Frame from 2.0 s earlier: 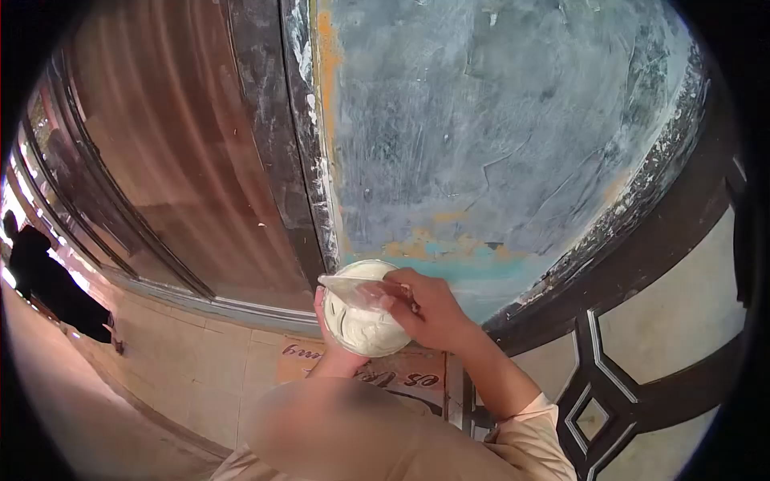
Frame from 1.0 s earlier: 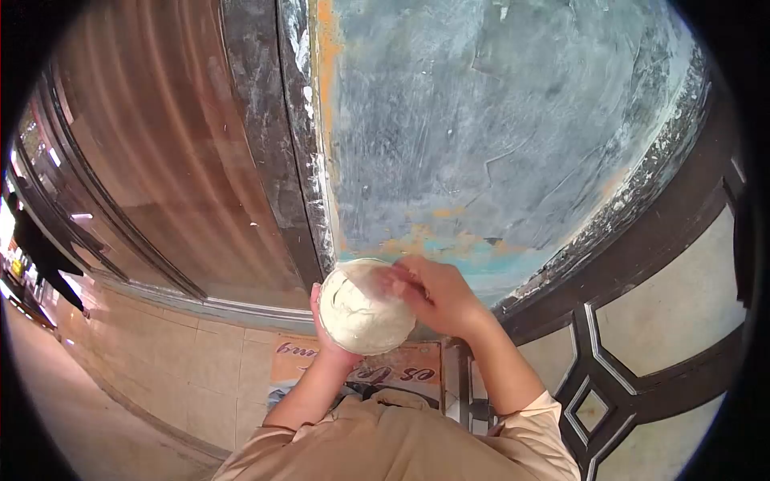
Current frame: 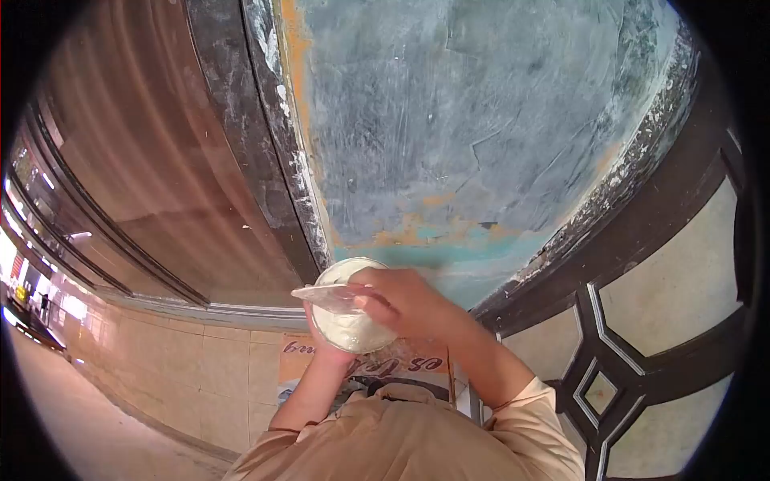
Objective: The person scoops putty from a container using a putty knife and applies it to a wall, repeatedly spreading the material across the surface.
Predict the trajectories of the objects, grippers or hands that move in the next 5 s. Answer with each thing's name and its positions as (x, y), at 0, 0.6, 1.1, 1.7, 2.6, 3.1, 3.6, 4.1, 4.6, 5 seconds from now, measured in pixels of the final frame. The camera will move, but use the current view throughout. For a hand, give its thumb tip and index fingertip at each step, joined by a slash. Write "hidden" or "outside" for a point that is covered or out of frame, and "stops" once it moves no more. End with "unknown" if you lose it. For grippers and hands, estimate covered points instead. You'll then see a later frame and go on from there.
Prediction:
round tub of white putty: (355, 313) (354, 304) (368, 305) (369, 303) (387, 308) (414, 320) (419, 318) (427, 313) (413, 314) (402, 315)
red putty knife: (337, 297) (398, 237) (431, 225) (431, 281) (450, 286) (471, 290) (484, 270) (468, 279) (461, 272) (471, 277)
left hand: (304, 290)/(340, 266) (300, 285)/(346, 262) (316, 283)/(364, 265) (315, 281)/(368, 260) (330, 283)/(380, 263) (361, 297)/(408, 279) (366, 299)/(411, 277) (373, 296)/(420, 273) unknown
right hand: (363, 294)/(356, 279) (414, 237)/(414, 220) (442, 225)/(442, 213) (442, 286)/(452, 280) (458, 274)/(456, 256) (472, 279)/(476, 268) (495, 271)/(500, 267) (476, 298)/(475, 288) (474, 288)/(473, 274) (485, 272)/(480, 264)

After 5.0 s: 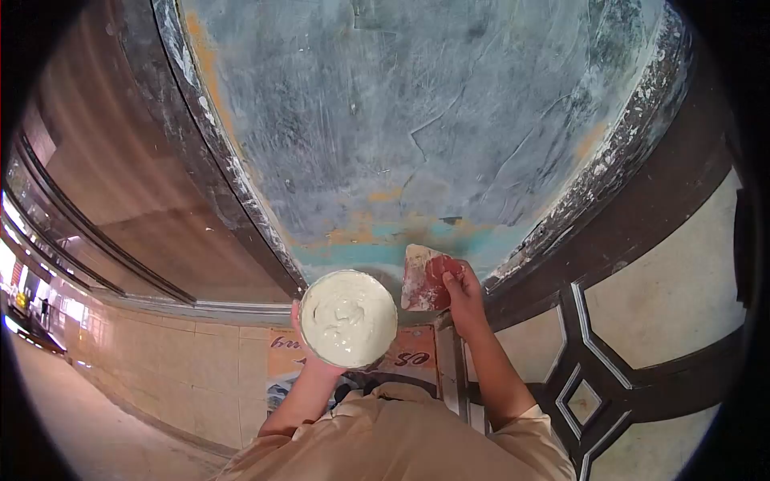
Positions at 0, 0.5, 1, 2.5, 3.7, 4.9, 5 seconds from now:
round tub of white putty: (349, 319) (335, 321) (320, 324) (313, 329) (277, 320) (234, 350) (232, 351)
red putty knife: (430, 278) (416, 278) (411, 285) (387, 294) (279, 291) (312, 268) (308, 256)
right hand: (445, 272)/(441, 264) (432, 281)/(432, 269) (430, 292)/(433, 284) (404, 276)/(397, 248) (299, 290)/(291, 278) (318, 268)/(329, 264) (317, 257)/(327, 252)

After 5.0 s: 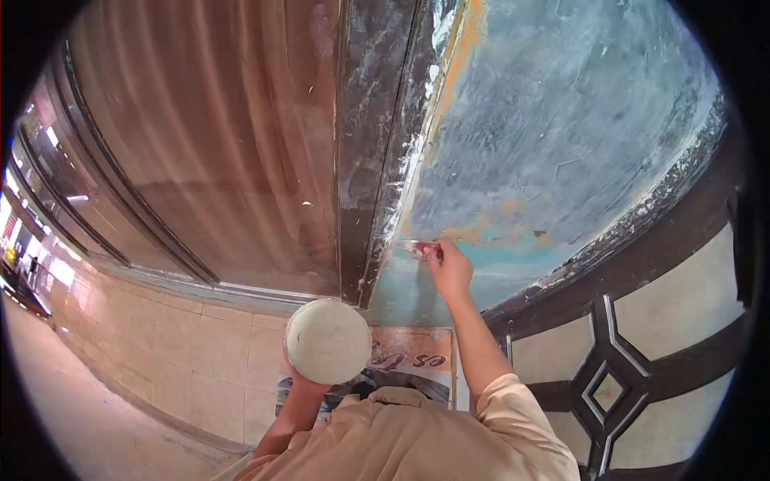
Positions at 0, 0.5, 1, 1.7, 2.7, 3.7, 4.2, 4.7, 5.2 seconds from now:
round tub of white putty: (328, 343) (335, 340) (337, 340) (340, 341) (369, 348) (332, 366) (313, 342) (336, 336) (353, 335)
red putty knife: (417, 248) (434, 241) (422, 248) (421, 246) (426, 241) (429, 239) (409, 255) (428, 240) (413, 252)

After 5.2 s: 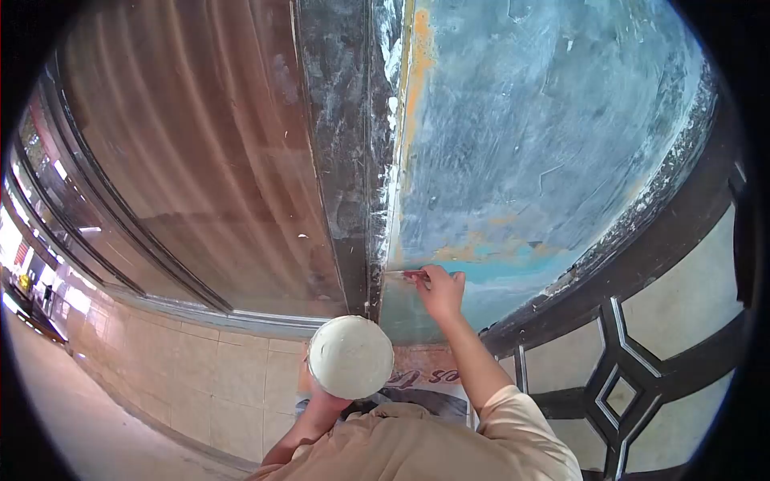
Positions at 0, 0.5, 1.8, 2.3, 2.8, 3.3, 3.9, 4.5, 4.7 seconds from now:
round tub of white putty: (351, 357) (346, 356) (319, 339) (304, 337) (296, 324) (290, 315) (295, 309) (297, 315) (298, 316)
red putty knife: (408, 274) (419, 258) (328, 328) (296, 341) (307, 308) (307, 281) (295, 306) (288, 309) (306, 299)
left hand: (311, 345)/(344, 330) (303, 344)/(341, 327) (280, 325)/(316, 311) (272, 325)/(307, 311) (257, 313)/(292, 295) (251, 308)/(285, 286) (256, 306)/(290, 285) (257, 305)/(294, 285) (257, 307)/(296, 289)
right hand: (416, 277)/(423, 273) (428, 263)/(436, 262) (337, 317)/(334, 303) (313, 338)/(305, 330) (318, 333)/(306, 335) (321, 301)/(309, 302) (302, 333)/(294, 334) (306, 295)/(299, 286) (328, 293)/(323, 279)

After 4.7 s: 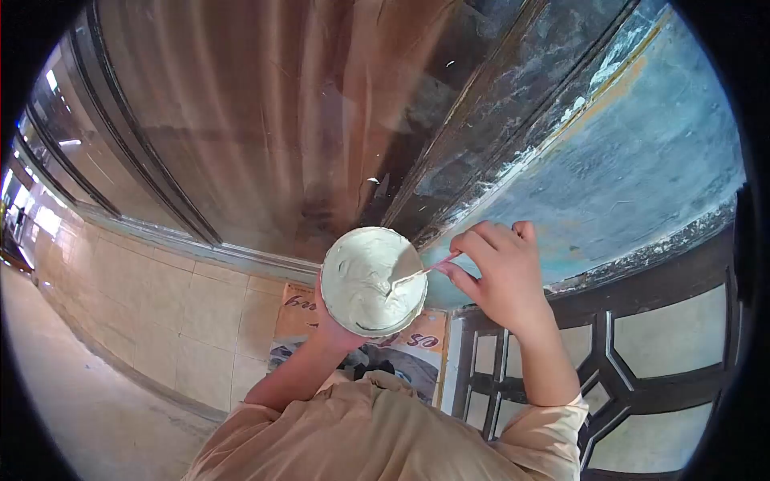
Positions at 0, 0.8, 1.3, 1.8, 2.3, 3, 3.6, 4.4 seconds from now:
round tub of white putty: (373, 281) (435, 313) (401, 321) (381, 317) (360, 316) (346, 310) (333, 311) (330, 316)
red putty knife: (423, 272) (480, 272) (467, 250) (468, 246) (473, 252) (466, 250) (431, 254) (432, 246)
left hand: (320, 265)/(369, 246) (384, 302)/(432, 282) (357, 314)/(393, 291) (332, 307)/(370, 285) (311, 308)/(350, 284) (298, 301)/(334, 283) (295, 312)/(318, 287) (288, 304)/(327, 285)
right hand: (450, 269)/(459, 253) (488, 278)/(496, 275) (476, 253)/(485, 251) (478, 251)/(486, 251) (482, 254)/(491, 253) (474, 253)/(482, 259) (443, 254)/(439, 259) (447, 250)/(439, 252)

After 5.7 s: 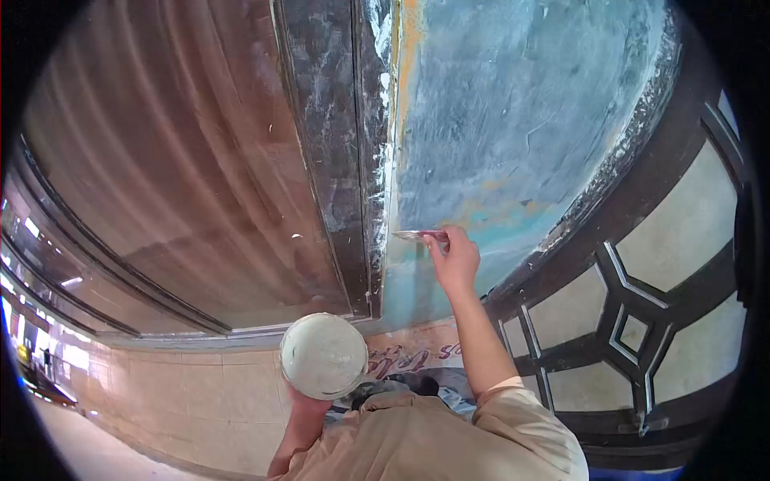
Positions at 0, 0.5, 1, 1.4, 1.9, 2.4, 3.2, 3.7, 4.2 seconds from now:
round tub of white putty: (324, 356) (357, 355) (396, 348) (397, 358) (384, 359) (370, 359) (372, 355) (349, 342) (372, 332)
red putty knife: (421, 237) (420, 231) (432, 225) (435, 230) (487, 250) (518, 238) (436, 250) (409, 287) (414, 282)
left hand: (284, 355)/(310, 333) (322, 363)/(338, 331) (356, 356)/(378, 323) (357, 367)/(380, 333) unknown
right hand: (428, 240)/(441, 236) (433, 231)/(441, 230) (442, 228)/(450, 228) (443, 234)/(452, 234) (499, 250)/(498, 251) (529, 235)/(529, 239) (447, 248)/(457, 247) (426, 289)/(428, 284) (438, 289)/(434, 279)

